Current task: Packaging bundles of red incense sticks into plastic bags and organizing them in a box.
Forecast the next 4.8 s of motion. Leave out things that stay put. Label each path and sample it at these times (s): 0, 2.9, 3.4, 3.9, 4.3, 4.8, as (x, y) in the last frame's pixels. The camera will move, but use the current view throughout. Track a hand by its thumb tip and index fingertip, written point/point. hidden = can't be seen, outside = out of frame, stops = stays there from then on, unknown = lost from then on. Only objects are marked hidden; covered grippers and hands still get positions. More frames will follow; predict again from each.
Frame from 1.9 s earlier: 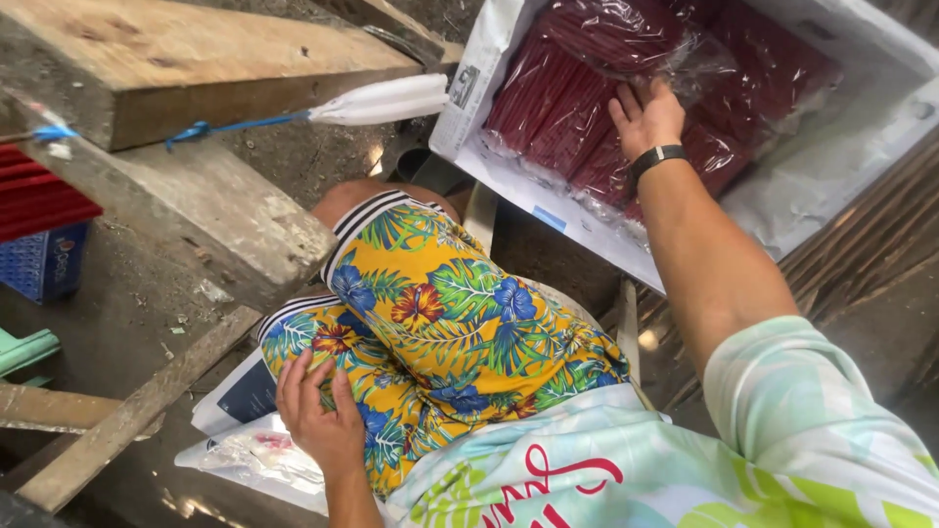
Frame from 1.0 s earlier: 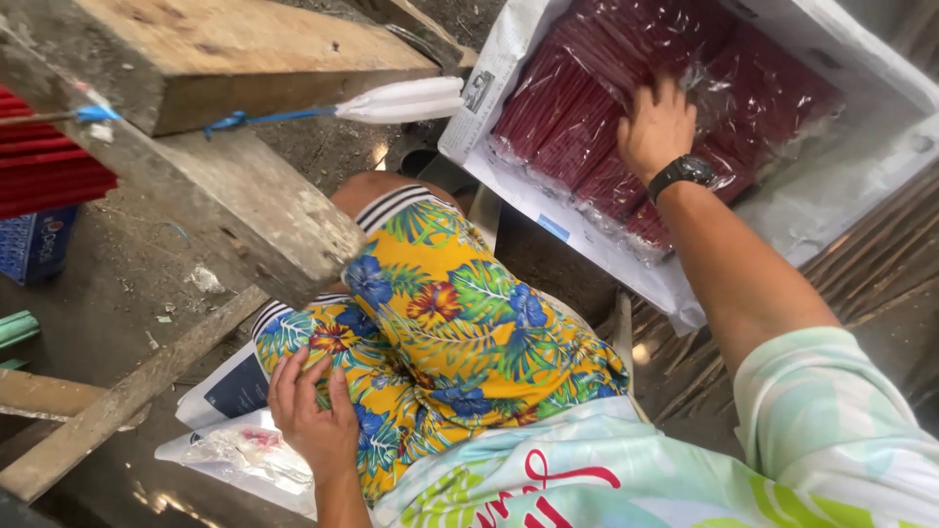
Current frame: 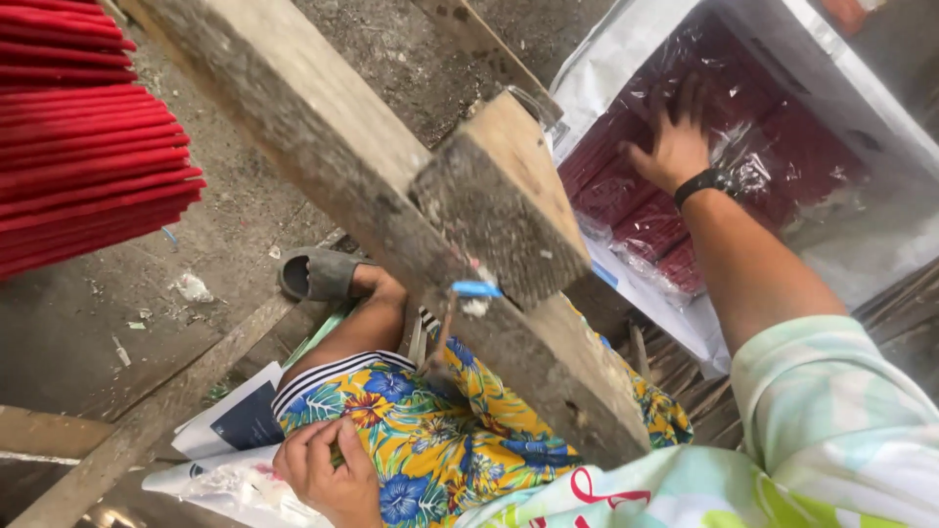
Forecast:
clear plastic bag: hidden (277, 515) outside outside outside outside
left hand: (342, 420)/(342, 422) outside outside outside outside outside

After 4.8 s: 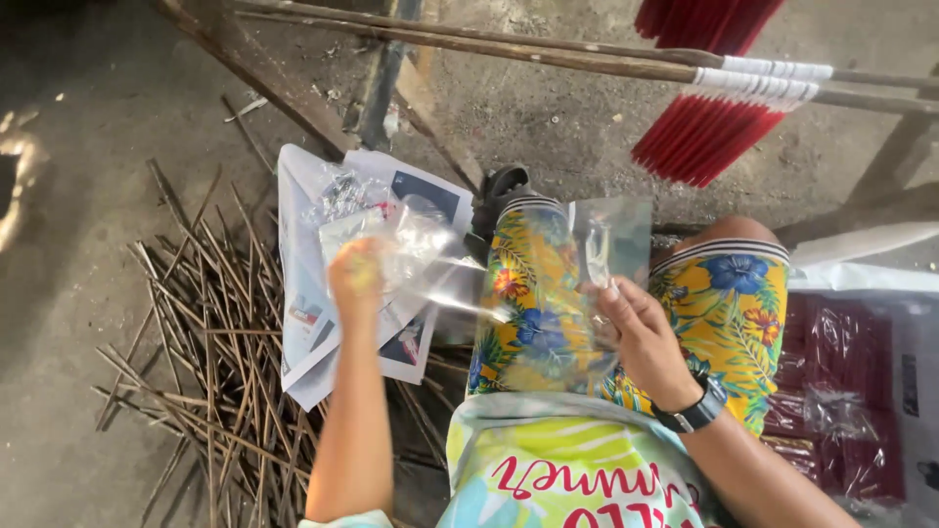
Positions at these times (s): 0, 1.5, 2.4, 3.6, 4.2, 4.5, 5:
clear plastic bag: (605, 286) (581, 296) (701, 262) (780, 198) (739, 201) (709, 216) (676, 227)
bundle of red sticks with white tips: (712, 129) (712, 129) (712, 129) (721, 120) (696, 191) (673, 176) (662, 145)
left hand: (380, 256)/(375, 254) (664, 332)/(635, 316) (656, 283)/(636, 299) (785, 113)/(788, 98) (724, 197)/(745, 174) (711, 178)/(717, 165) (702, 146)/(692, 129)
right hand: (607, 289)/(580, 290) (651, 287)/(658, 303) (738, 270)/(746, 260) (785, 184)/(765, 175) (767, 179)/(763, 163) (715, 201)/(712, 186) (697, 206)/(692, 213)

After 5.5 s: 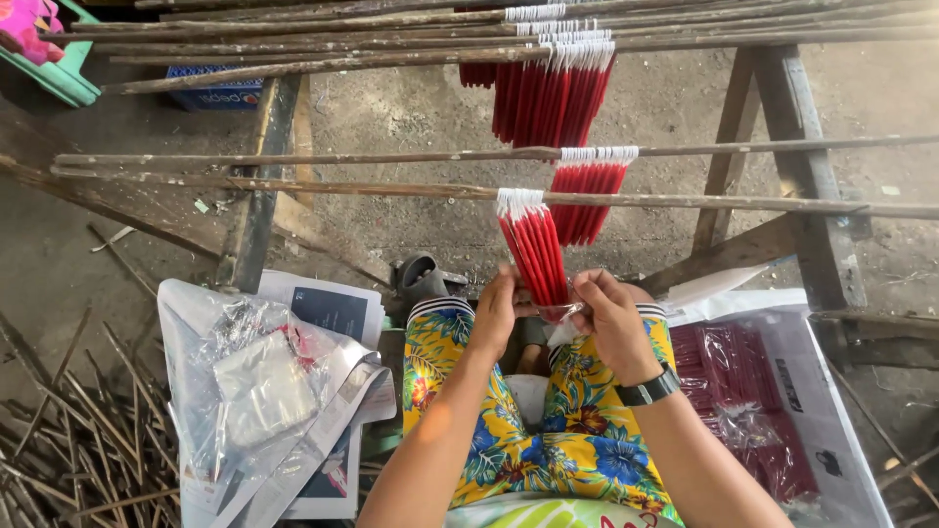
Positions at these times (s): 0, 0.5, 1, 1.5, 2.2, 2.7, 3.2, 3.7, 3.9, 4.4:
clear plastic bag: (552, 315) (543, 316) (546, 317) (566, 307) (564, 313) (555, 309) (552, 314) (538, 323) (540, 314) (532, 241)
bundle of red sticks with white tips: (534, 252) (538, 247) (542, 253) (561, 251) (560, 245) (563, 235) (564, 238) (565, 238) (566, 235) (540, 232)
bundle of red sticks with white tips: (590, 191) (590, 191) (590, 191) (590, 197) (505, 246) (513, 239) (514, 243) (520, 238) (525, 232) (523, 226)
long thin wooden rod: (496, 192) (496, 192) (496, 192) (496, 192) (496, 192) (496, 192) (496, 192) (496, 192) (496, 192) (531, 192)
long thin wooden rod: (491, 154) (491, 154) (491, 154) (503, 163) (427, 157) (405, 174) (405, 177) (431, 174) (452, 173) (478, 177)
left hand: (518, 274)/(538, 270) (522, 276)/(526, 278) (510, 221)/(510, 234) (633, 185)/(626, 178) (529, 223)/(519, 213) (525, 209)/(506, 207) (523, 216)/(503, 209) (556, 244)/(538, 235) (550, 256)/(532, 230) (447, 191)/(442, 163)
right hand: (578, 278)/(575, 282) (576, 280)/(570, 269) (562, 298)/(559, 292) (591, 317)/(588, 300) (570, 313)/(567, 308) (559, 336)/(544, 298) (566, 346)/(555, 330) (552, 314)/(557, 310) (544, 293)/(551, 292) (558, 209)/(560, 208)

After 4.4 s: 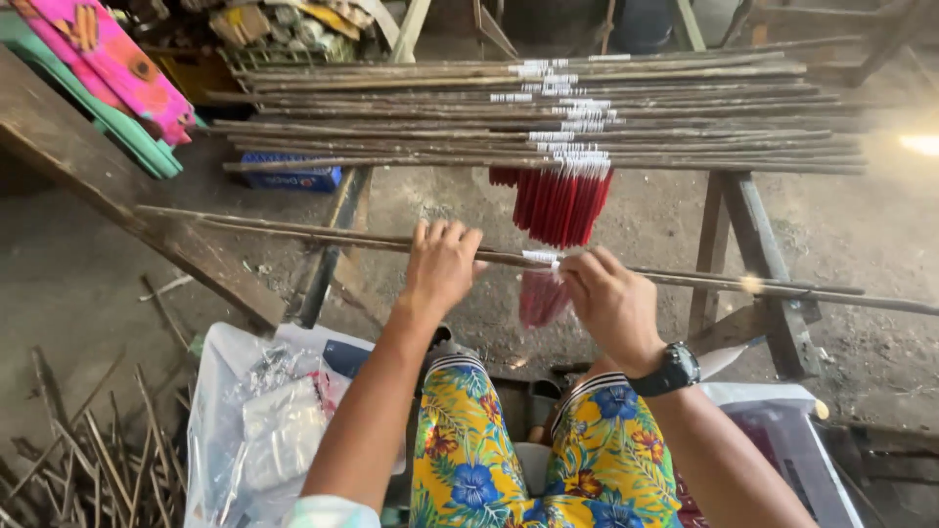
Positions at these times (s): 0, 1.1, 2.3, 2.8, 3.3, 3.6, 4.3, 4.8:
clear plastic bag: (543, 298) hidden outside outside (590, 500) (582, 506) outside (554, 488)
bundle of red sticks with white tips: (549, 290) hidden outside (583, 527) (597, 505) (589, 510) outside (563, 517)
bundle of red sticks with white tips: (536, 290) hidden outside (573, 517) (582, 490) (575, 496) outside (541, 509)
long thin wooden rod: (543, 264) outside outside outside (53, 490) hidden hidden hidden
long thin wooden rod: (499, 255) outside outside outside (3, 505) hidden hidden hidden
left hand: (476, 260)/(474, 238) outside outside outside outside outside/(496, 522) outside (523, 476)/(511, 450)
right hand: (563, 274)/(565, 273) outside (611, 504)/(615, 481) (577, 470)/(586, 459) (630, 444)/(611, 440) (614, 485)/(590, 465) (669, 517)/(646, 489) outside/(543, 505)

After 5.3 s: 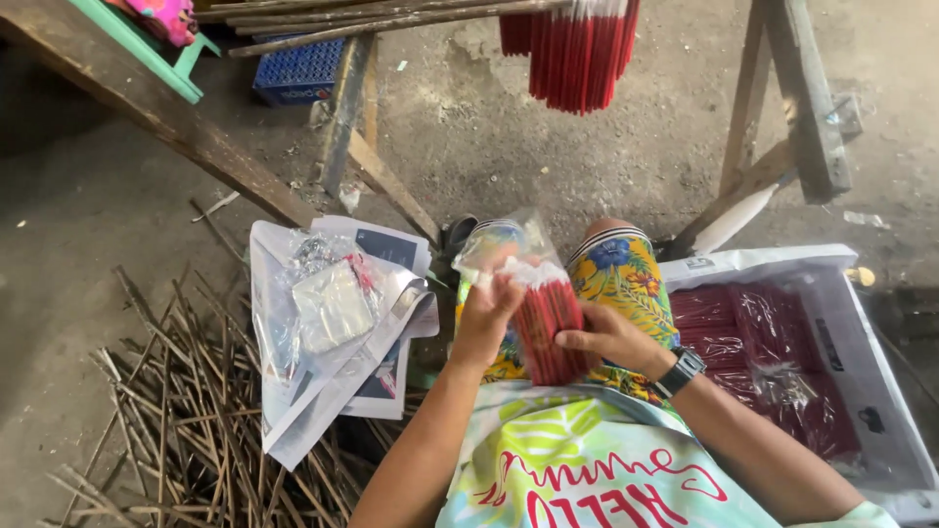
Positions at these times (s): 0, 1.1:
clear plastic bag: (537, 304) (553, 291)
left hand: (532, 276)/(523, 251) (558, 273)/(532, 244)
right hand: (552, 336)/(558, 328) (551, 313)/(557, 314)

